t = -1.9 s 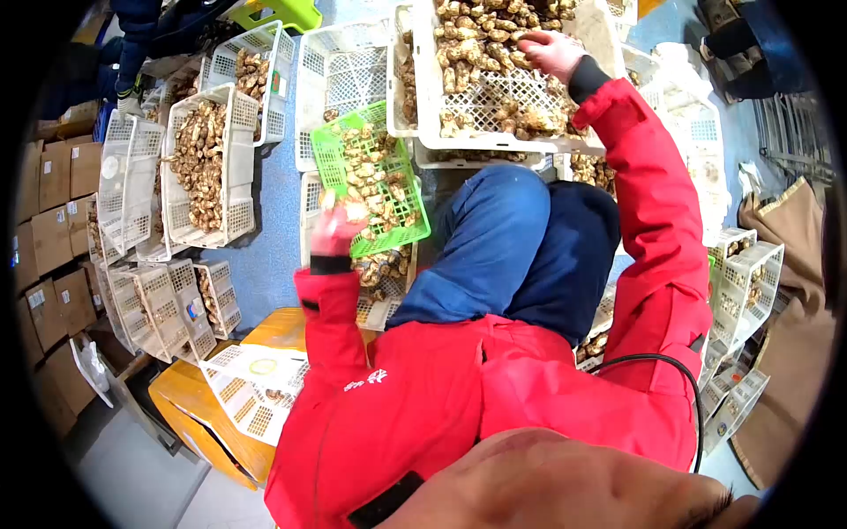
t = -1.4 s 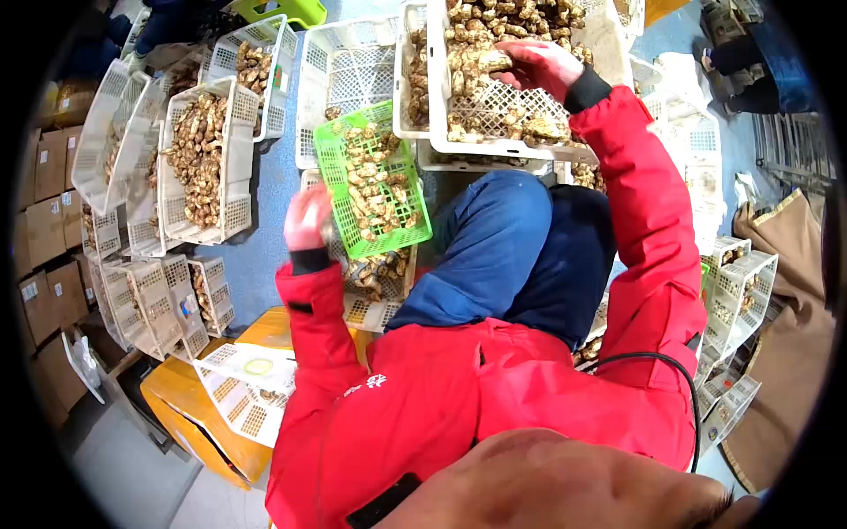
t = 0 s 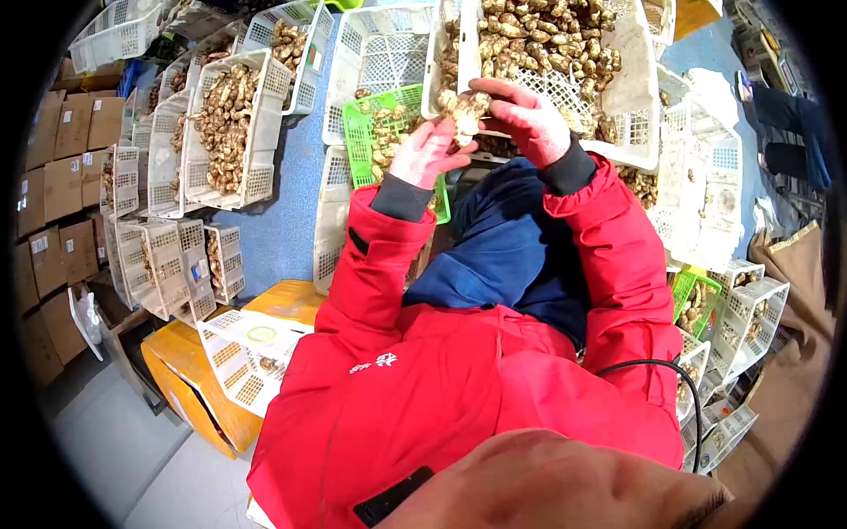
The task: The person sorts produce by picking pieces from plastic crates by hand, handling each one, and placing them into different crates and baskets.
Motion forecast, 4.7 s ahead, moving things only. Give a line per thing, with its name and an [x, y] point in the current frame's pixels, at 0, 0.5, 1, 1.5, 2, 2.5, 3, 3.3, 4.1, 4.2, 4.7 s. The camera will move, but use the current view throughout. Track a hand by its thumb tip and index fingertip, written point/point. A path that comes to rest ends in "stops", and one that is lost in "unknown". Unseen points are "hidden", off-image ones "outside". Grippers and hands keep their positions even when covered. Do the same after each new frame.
thick pale mushroom: [463, 111] [390, 142] hidden hidden hidden hidden hidden hidden hidden hidden hidden
brown-capped mushroom: hidden hidden hidden [495, 34] [435, 117] [432, 116] [448, 124] [460, 136] hidden hidden hidden
left hand: [444, 125]/[454, 117] [384, 161]/[391, 158] [353, 246]/[353, 254] [432, 116]/[448, 111] [434, 127]/[445, 114] [437, 128]/[441, 113] [451, 138]/[458, 129] [437, 133]/[470, 137] [445, 134]/[471, 142] [448, 137]/[472, 144] [460, 128]/[467, 120]
right hand: [500, 107]/[479, 86] [558, 71]/[537, 61] [517, 26]/[520, 15] [517, 43]/[512, 29] [534, 105]/[522, 86] [527, 106]/[515, 92] [487, 127]/[475, 110] [473, 134]/[454, 99] [669, 196]/[671, 175] [676, 176]/[677, 156] [592, 117]/[595, 113]

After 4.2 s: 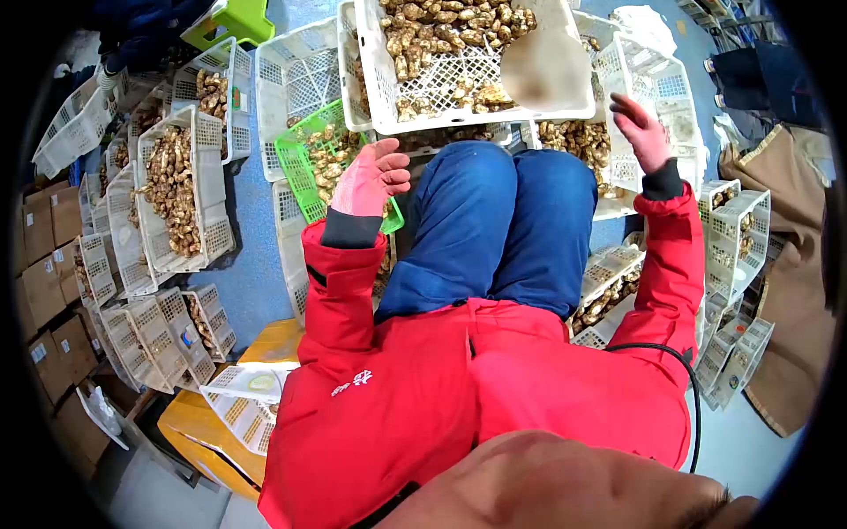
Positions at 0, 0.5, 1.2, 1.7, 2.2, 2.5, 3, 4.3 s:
large wide-capped mushroom: hidden [490, 71] [405, 112] [361, 120] [280, 108] [288, 90] stops
left hand: [365, 147]/[393, 146] [372, 135]/[381, 124] [393, 130]/[412, 131] [352, 136]/[378, 134] [274, 110]/[281, 115] [285, 104]/[299, 103] [393, 110]/[406, 103] [385, 120]/[411, 112]
right hand: [618, 117]/[614, 96] [513, 82]/[515, 77] [455, 83]/[434, 77] [475, 35]/[459, 30] [497, 95]/[483, 81] [487, 78]/[477, 68] [452, 70]/[436, 55] [460, 52]/[434, 42]

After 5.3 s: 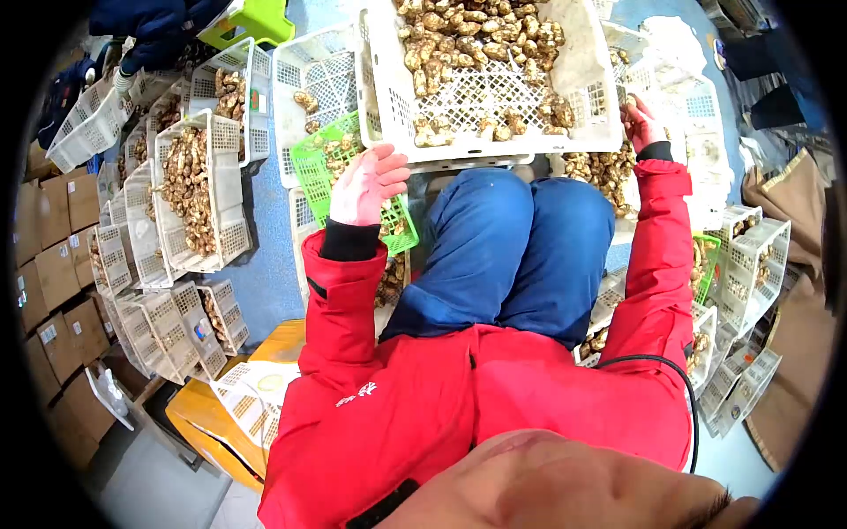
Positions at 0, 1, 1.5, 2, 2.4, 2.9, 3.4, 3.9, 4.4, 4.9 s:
short pale mushroom: [629, 111] [673, 148] hidden hidden hidden hidden hidden hidden hidden hidden
brown and cream mushroom: hidden hidden hidden [523, 55] [632, 134] hidden hidden hidden hidden hidden
round-capped mushroom: hidden hidden hidden hidden hidden hidden hidden [523, 15] [534, 59] hidden
left hand: [369, 155]/[386, 149] [388, 169]/[409, 157] [379, 158]/[401, 154] [386, 171]/[411, 158] [411, 183]/[439, 171] [395, 157]/[421, 155] [401, 165]/[428, 157] [393, 143]/[412, 141] [407, 187]/[433, 177] [399, 176]/[425, 167]
right hand: [630, 105]/[630, 94] [682, 147]/[673, 142] [527, 62]/[542, 58] [546, 53]/[520, 48] [655, 134]/[628, 115] [539, 33]/[541, 24] [551, 25]/[546, 12] [527, 24]/[529, 9] [559, 81]/[523, 37] [576, 64]/[570, 45]

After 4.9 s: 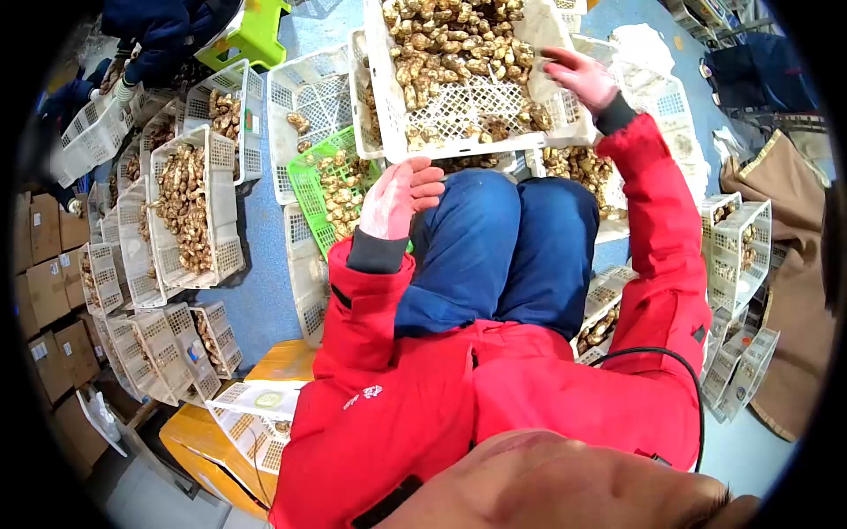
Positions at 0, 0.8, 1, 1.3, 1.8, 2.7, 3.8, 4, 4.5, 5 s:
thick mottled mushroom: hidden [450, 56] [458, 51] [448, 73] [411, 125] [353, 170] [395, 174] [401, 177] [410, 165] [419, 141]
flat-capped brown mushroom: hidden hidden hidden hidden hidden hidden [486, 91] [531, 100] hidden hidden
left hand: [402, 167]/[423, 162] [384, 159]/[402, 157] [383, 158]/[402, 152] [401, 170]/[421, 162] [403, 165]/[403, 138] [323, 165]/[350, 141] [352, 165]/[389, 140] [360, 168]/[395, 145] [358, 160]/[405, 135] [370, 173]/[389, 149]
right hand: [548, 68]/[542, 53] [464, 62]/[453, 50] [470, 53]/[457, 33] [466, 86]/[439, 52] [429, 139]/[414, 101] [459, 64]/[452, 58] [506, 106]/[477, 67] [550, 118]/[523, 75] [538, 145]/[532, 105] [439, 151]/[426, 114]

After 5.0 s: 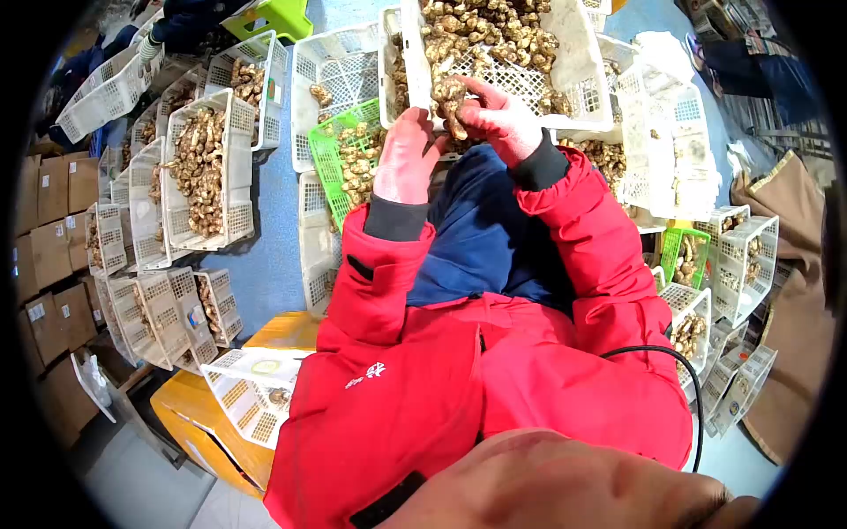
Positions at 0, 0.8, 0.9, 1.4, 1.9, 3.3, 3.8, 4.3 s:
thick mottled mushroom: [450, 104] [327, 238] hidden hidden hidden hidden hidden hidden
small cream mushroom: hidden hidden hidden hidden hidden [463, 84] [370, 139] [357, 137]
left hand: [402, 128]/[420, 110] [337, 240]/[339, 240] [341, 256]/[344, 257] [346, 163]/[348, 149] [360, 138]/[375, 132] [463, 96]/[464, 90] [371, 154]/[369, 140] [355, 152]/[353, 136]
right hand: [469, 113]/[458, 82] [474, 64]/[484, 59] [466, 72]/[479, 63] [555, 45]/[535, 14] [540, 41]/[541, 38] [491, 86]/[467, 63] [537, 26]/[539, 18] [502, 13]/[499, 6]

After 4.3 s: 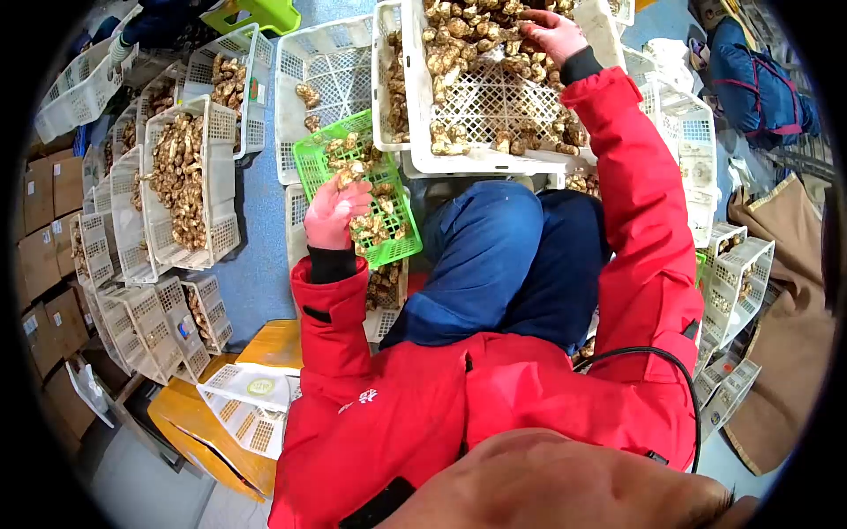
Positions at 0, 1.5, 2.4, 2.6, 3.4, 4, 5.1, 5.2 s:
stubby tan mushroom: [525, 28] [434, 189] [407, 201] [425, 177] [404, 200] [415, 192] [422, 247] [423, 227]
left hand: [346, 195]/[344, 173] [439, 239]/[433, 221] [381, 208]/[419, 197] [337, 233]/[358, 194] [339, 245]/[360, 178] [340, 230]/[370, 195] [390, 232]/[411, 215] [392, 228]/[411, 208]
right hand: [523, 24]/[519, 15] [442, 203]/[420, 151] [417, 224]/[392, 174] [428, 189]/[417, 152] [404, 225]/[398, 176] [426, 203]/[409, 164] [427, 280]/[389, 242] [423, 254]/[394, 211]

